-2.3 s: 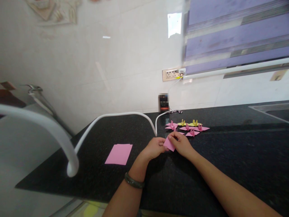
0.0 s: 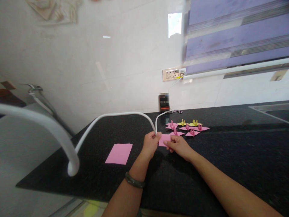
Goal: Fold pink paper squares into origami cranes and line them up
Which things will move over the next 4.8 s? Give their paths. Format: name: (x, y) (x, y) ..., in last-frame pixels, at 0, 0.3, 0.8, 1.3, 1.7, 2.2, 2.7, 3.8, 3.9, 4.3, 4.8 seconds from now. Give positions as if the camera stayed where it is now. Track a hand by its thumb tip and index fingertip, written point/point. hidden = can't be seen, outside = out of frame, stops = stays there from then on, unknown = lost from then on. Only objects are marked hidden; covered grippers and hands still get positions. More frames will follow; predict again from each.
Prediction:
left hand: (161, 134)/(161, 137) (160, 134)/(159, 138) (163, 136)/(165, 134) (164, 137)/(165, 134) (164, 140)/(165, 138) (165, 140)/(166, 142) stops
right hand: (166, 142)/(168, 146) (169, 137)/(167, 133) (172, 137)/(169, 134) (172, 136)/(169, 134) (168, 140)/(166, 136) (170, 139)/(168, 136) (172, 139)/(165, 136) (171, 137)/(167, 133) (170, 137)/(167, 139) (168, 140)/(167, 145) (168, 141)/(168, 145)

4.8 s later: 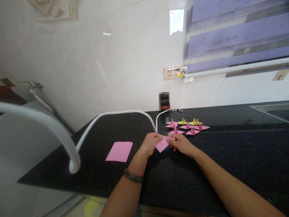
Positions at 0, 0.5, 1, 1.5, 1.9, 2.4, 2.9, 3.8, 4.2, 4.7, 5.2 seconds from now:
folded pink origami paper: (163, 144) (163, 143) (163, 145) (163, 144) (163, 144) (164, 147) (163, 146) (163, 144) (164, 141) (162, 132) (167, 140)
left hand: (164, 137)/(164, 139) (161, 132)/(163, 139) (166, 138)/(163, 140) (165, 137)/(163, 138) (167, 141)/(165, 143) (168, 144)/(166, 145) (167, 142)/(165, 144) (165, 137)/(165, 139) (164, 135)/(165, 136) (161, 132)/(162, 136) (165, 138)/(165, 139)
right hand: (168, 140)/(167, 144) (168, 141)/(166, 143) (168, 141)/(168, 145) (168, 141)/(170, 144) (168, 142)/(169, 145) (168, 141)/(167, 142) (173, 140)/(173, 142) (169, 138)/(170, 141) (171, 135)/(169, 139) (165, 144)/(161, 141) (172, 133)/(170, 132)

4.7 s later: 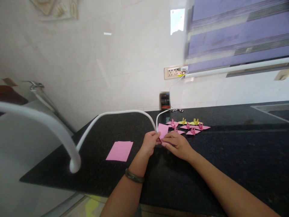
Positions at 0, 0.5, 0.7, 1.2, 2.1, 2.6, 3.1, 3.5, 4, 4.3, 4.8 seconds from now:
folded pink origami paper: (163, 132) (167, 140) (165, 139) (162, 140) (162, 140) (161, 140) (161, 142) (163, 143) (159, 136) (166, 138) (165, 137)
left hand: (161, 132)/(162, 136) (166, 138)/(166, 139) (164, 136)/(165, 136) (163, 135)/(164, 137) (163, 135)/(163, 136) (161, 133)/(162, 135) (164, 136)/(163, 137) (167, 138)/(166, 139) (158, 131)/(157, 132) (164, 135)/(163, 137) (161, 132)/(163, 136)
right hand: (166, 144)/(162, 141) (172, 133)/(170, 132) (172, 135)/(169, 133) (169, 142)/(165, 141) (169, 144)/(163, 142) (168, 143)/(163, 141) (167, 141)/(164, 140) (168, 140)/(167, 143) (173, 135)/(173, 139) (168, 137)/(171, 141) (170, 135)/(167, 135)

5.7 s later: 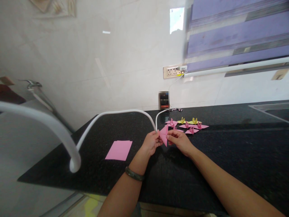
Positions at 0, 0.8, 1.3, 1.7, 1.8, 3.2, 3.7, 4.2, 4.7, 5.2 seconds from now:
folded pink origami paper: (164, 135) (169, 141) (163, 134) (168, 133) (169, 134) (169, 138) (170, 138) (165, 133) (166, 133) (170, 138)
left hand: (160, 131)/(162, 135) (165, 135)/(166, 143) (158, 130)/(159, 135) (168, 137)/(166, 138) (169, 139)/(167, 140) (170, 139)/(168, 145) (164, 132)/(166, 138) (163, 132)/(163, 136) (165, 133)/(164, 138) (171, 141)/(170, 143)
right hand: (168, 137)/(166, 136) (170, 141)/(168, 137) (167, 136)/(166, 138) (171, 133)/(170, 134) (168, 135)/(168, 135) (171, 133)/(169, 135) (171, 133)/(171, 135) (166, 138)/(166, 139) (170, 133)/(170, 136) (173, 130)/(173, 137)

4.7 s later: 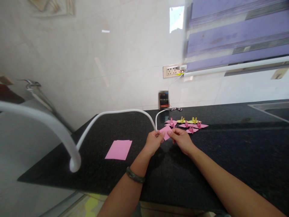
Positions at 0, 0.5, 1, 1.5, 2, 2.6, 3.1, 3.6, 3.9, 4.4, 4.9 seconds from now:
folded pink origami paper: (166, 133) (170, 137) (165, 133) (163, 132) (163, 133) (163, 135) (163, 136) (162, 136) (163, 138) stops
left hand: (165, 133)/(164, 137) (171, 141)/(170, 142) (162, 131)/(162, 132) (160, 129)/(160, 130) (159, 130)/(160, 130) (161, 131)/(163, 131) (160, 131)/(163, 132) (160, 131)/(162, 132) (162, 131)/(162, 133) (162, 131)/(162, 133) (166, 135)/(164, 136)
right hand: (170, 133)/(170, 136) (172, 130)/(173, 136) (169, 133)/(169, 133) (168, 134)/(169, 134) (168, 133)/(169, 133) (169, 134)/(167, 132) (167, 137)/(162, 135) (167, 139)/(163, 137) (168, 135)/(166, 135) (165, 139)/(168, 142) (165, 139)/(169, 143)

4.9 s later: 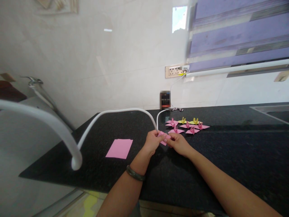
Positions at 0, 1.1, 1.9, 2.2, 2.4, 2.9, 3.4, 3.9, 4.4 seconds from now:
folded pink origami paper: (164, 139) (164, 134) (166, 132) (166, 134) (166, 133) (166, 134) (166, 141) (165, 136) (165, 136)
left hand: (167, 135)/(165, 136) (163, 133)/(161, 134) (165, 135)/(167, 132) (167, 134)/(169, 135) (168, 136)/(169, 136) (167, 135)/(168, 137) (166, 139)/(164, 143) (164, 133)/(163, 135) (162, 130)/(163, 134)
right hand: (166, 140)/(169, 144) (167, 140)/(167, 130) (172, 133)/(170, 134) (171, 133)/(170, 135) (170, 134)/(169, 136) (172, 132)/(170, 132) (169, 142)/(172, 145) (167, 138)/(169, 142) (166, 139)/(167, 141)

